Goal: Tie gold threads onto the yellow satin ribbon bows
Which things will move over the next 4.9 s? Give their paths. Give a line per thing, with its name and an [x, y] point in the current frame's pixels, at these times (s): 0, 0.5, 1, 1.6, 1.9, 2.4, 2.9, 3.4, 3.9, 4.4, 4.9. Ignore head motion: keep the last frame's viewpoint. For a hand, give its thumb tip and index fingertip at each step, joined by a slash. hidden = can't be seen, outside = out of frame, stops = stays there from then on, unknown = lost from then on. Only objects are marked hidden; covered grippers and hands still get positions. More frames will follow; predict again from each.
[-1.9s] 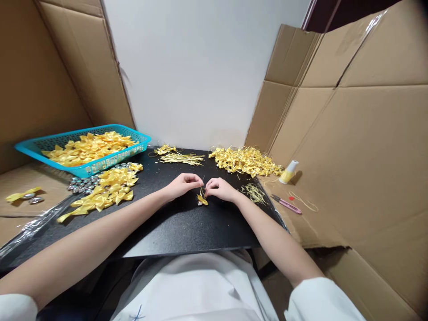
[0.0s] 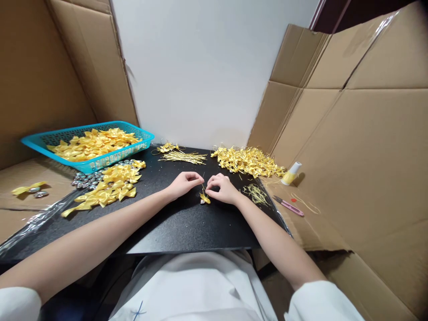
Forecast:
pink thread snips: [290, 206] [290, 206] [290, 206] [290, 206] [290, 206] [290, 206] [282, 200] [275, 195] [216, 187] [215, 186] [250, 185]
left hand: [204, 181]/[202, 184] [204, 179]/[201, 183] [204, 180]/[201, 183] [203, 173]/[199, 177] [204, 173]/[200, 175] [203, 174]/[200, 176] [206, 178]/[202, 179] stops
right hand: [207, 192]/[207, 195] [208, 194]/[208, 196] [205, 193]/[206, 194] [206, 193]/[207, 195] [204, 193]/[206, 196] [203, 196]/[204, 197] [278, 194]/[283, 192] [272, 193]/[270, 196] [220, 190]/[219, 190] [218, 188]/[218, 188] [251, 188]/[251, 190]

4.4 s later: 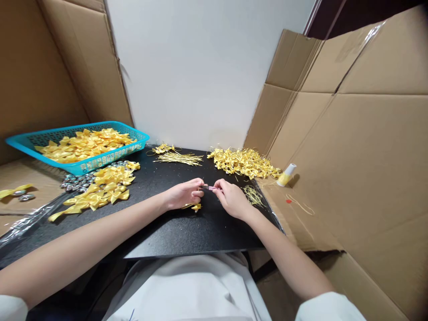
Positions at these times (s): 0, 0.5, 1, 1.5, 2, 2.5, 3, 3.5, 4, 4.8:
pink thread snips: [211, 188] [245, 187] [281, 204] stops
left hand: [203, 185]/[200, 185] [202, 182]/[198, 184] [201, 184]/[199, 185] [202, 180]/[201, 181] [208, 189]/[206, 189] [212, 194]/[206, 197] [210, 192]/[207, 196] [210, 192]/[207, 196] [206, 184]/[208, 191] [199, 173]/[209, 172]
right hand: [214, 190]/[214, 190] [246, 189]/[247, 192] [210, 191]/[213, 188] [206, 193]/[207, 197] [214, 189]/[207, 186] [217, 192]/[211, 195] [282, 192]/[284, 192] [282, 193]/[284, 194] [283, 191]/[285, 188] [197, 190]/[199, 192]

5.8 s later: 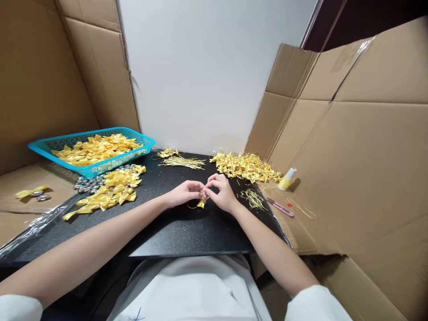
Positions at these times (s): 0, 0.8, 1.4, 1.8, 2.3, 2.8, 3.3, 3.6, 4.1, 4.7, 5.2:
right hand: [204, 189]/[205, 191] [206, 187]/[208, 191] [208, 183]/[210, 187] [210, 181]/[212, 184] [205, 190]/[204, 194] [204, 194]/[206, 193] [204, 196]/[206, 198] [205, 194]/[206, 196] [206, 192]/[206, 194] stops

